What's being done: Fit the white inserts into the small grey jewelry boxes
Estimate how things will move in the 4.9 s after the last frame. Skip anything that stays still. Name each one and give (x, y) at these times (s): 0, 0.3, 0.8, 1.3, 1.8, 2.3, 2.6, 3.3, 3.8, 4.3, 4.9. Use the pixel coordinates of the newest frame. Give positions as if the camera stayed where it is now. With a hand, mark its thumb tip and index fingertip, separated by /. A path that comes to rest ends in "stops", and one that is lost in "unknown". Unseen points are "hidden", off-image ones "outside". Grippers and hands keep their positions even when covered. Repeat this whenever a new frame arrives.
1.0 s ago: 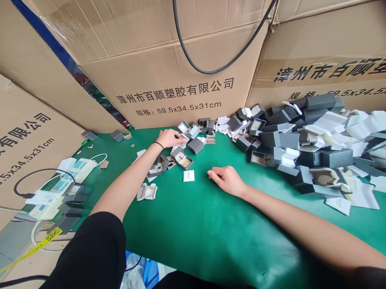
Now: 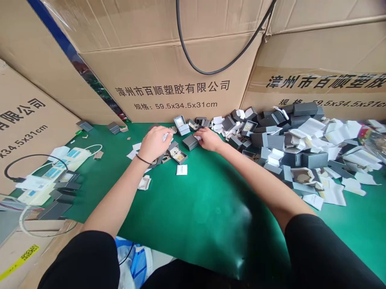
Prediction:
grey hinged jewelry box: (177, 153) (177, 155) (185, 157) (193, 166) (201, 171) (206, 175) (203, 167) (205, 163) (204, 165) stops
white folded insert: hidden hidden (233, 155) (210, 156) (209, 154) (208, 156) (214, 153) (205, 165) (204, 165) stops
left hand: (171, 134)/(173, 134) (175, 156)/(174, 135) (189, 148)/(193, 144) (200, 157)/(205, 155) (206, 160)/(205, 156) (208, 163)/(208, 160) (203, 156)/(203, 153) (204, 157)/(202, 147) (204, 157)/(204, 149) (207, 162)/(208, 151) (205, 166)/(208, 154)
right hand: (202, 141)/(197, 140) (198, 139)/(195, 141) (238, 156)/(240, 153) (212, 159)/(215, 158) (214, 160)/(210, 160) (212, 160)/(209, 159) (218, 154)/(217, 154) (211, 165)/(208, 164) (209, 165)/(205, 165) stops

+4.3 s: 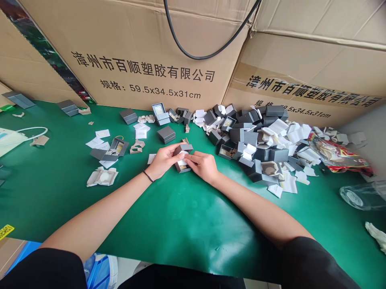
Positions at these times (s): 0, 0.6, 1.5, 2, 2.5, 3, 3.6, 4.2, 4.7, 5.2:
grey hinged jewelry box: (183, 158) (182, 158) (181, 158) (181, 157) (182, 157) (181, 156) (185, 154) (186, 157) (130, 130) (106, 128)
white folded insert: (182, 159) (180, 159) (179, 157) (179, 157) (180, 157) (179, 157) (182, 154) (184, 158) (132, 134) (109, 130)
white flat insert: hidden hidden hidden hidden hidden hidden hidden hidden (143, 120) (136, 133)
left hand: (185, 154)/(186, 143) (182, 158)/(187, 147) (178, 163)/(187, 145) (177, 163)/(186, 144) (177, 163)/(187, 145) (177, 164)/(187, 146) (178, 147)/(187, 142) (180, 149)/(187, 145) (127, 129)/(139, 122) (99, 128)/(112, 119)
right hand: (185, 160)/(182, 157) (185, 159)/(182, 156) (186, 161)/(181, 155) (186, 160)/(182, 155) (187, 161)/(182, 154) (190, 164)/(182, 154) (194, 156)/(184, 152) (203, 149)/(196, 154) (167, 144)/(163, 147) (141, 140)/(136, 131)

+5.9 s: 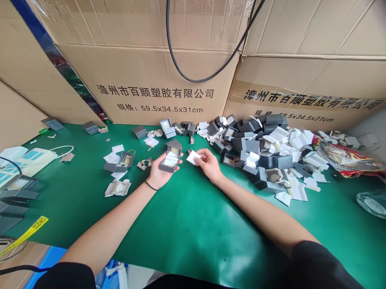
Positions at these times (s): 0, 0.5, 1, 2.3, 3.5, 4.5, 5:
grey hinged jewelry box: (171, 157) (180, 158) (186, 162) (190, 164) (184, 165) stops
white folded insert: (171, 160) (179, 160) (184, 164) (188, 164) (183, 163) hidden hidden
white flat insert: (194, 157) (200, 151) (195, 155) (192, 156) (184, 155) (183, 160) (184, 164)
left hand: (168, 152)/(177, 148) (172, 153)/(179, 147) (180, 156)/(186, 150) (184, 159)/(189, 156) (179, 160)/(185, 156) (179, 158)/(183, 151) (182, 159)/(185, 153)
right hand: (195, 158)/(197, 155) (199, 155)/(202, 143) (199, 156)/(196, 155) (195, 160)/(190, 157) (193, 163)/(185, 156) (190, 165)/(188, 161) (188, 169)/(187, 170)

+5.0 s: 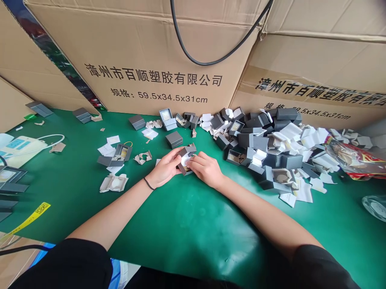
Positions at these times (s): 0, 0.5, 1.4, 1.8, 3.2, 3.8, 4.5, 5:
grey hinged jewelry box: (186, 159) (185, 159) (177, 155) (167, 158) (167, 150) (173, 154) (181, 165) (185, 168)
white flat insert: (186, 161) (184, 159) (177, 151) (168, 153) (165, 144) (174, 147) hidden hidden
white insert with cardboard flaps: hidden hidden hidden hidden (202, 111) (200, 168) (204, 154) (197, 165)
left hand: (183, 155)/(187, 148) (182, 155)/(186, 148) (172, 150)/(178, 145) (161, 148)/(175, 149) (157, 146)/(168, 142) (166, 147)/(177, 146) (179, 166)/(182, 150) (181, 173)/(181, 150)
right hand: (189, 165)/(188, 166) (190, 166)/(185, 166) (202, 162)/(186, 156) (197, 167)/(182, 169) (200, 109)/(201, 111) (197, 173)/(204, 166) (203, 161)/(206, 151) (198, 171)/(193, 163)

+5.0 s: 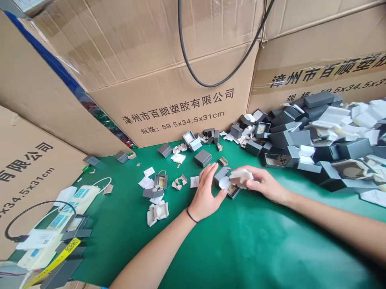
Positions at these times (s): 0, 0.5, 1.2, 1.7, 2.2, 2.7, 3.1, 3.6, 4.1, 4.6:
white insert with cardboard flaps: (240, 177) (233, 188) (228, 191) (227, 191) (228, 193) (227, 196) (228, 193) (229, 192) (233, 181) (229, 188)
left hand: (225, 190)/(218, 164) (230, 193)/(233, 183) (224, 188)/(226, 187) (224, 189)/(226, 187) (229, 193)/(229, 189) (231, 197)/(234, 198) (231, 197)/(233, 199) (230, 195)/(230, 198) (229, 194)/(222, 185) (234, 198)/(229, 195)
right hand: (245, 183)/(233, 176) (239, 196)/(226, 186) (234, 199)/(220, 186) (233, 198)/(223, 188) (234, 201)/(227, 189) (234, 204)/(227, 196) (233, 201)/(226, 195) (235, 193)/(224, 191) (241, 178)/(229, 172) (242, 202)/(228, 177)

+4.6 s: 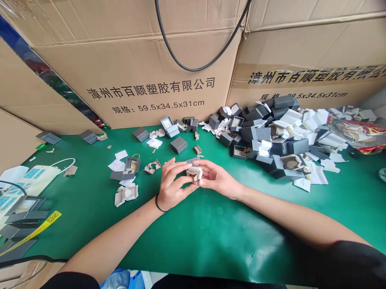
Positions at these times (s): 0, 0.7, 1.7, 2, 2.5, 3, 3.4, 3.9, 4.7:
white insert with cardboard flaps: (194, 173) (198, 176) (197, 176) (198, 177) (198, 177) (199, 177) (200, 181) (203, 185) (201, 182)
left hand: (198, 182)/(194, 180) (196, 179)/(193, 175) (195, 179)/(196, 179) (195, 180)/(198, 180) (194, 180)/(197, 180) (195, 181)/(198, 179) (196, 183)/(199, 181) (198, 186)/(201, 184) (196, 184)/(198, 181)
right hand: (201, 185)/(195, 163) (204, 173)/(197, 170) (203, 175)/(198, 171) (205, 178)/(198, 175) (205, 180)/(198, 174) (203, 182)/(198, 172) (207, 186)/(201, 175) (210, 192)/(203, 179) (210, 189)/(201, 176)

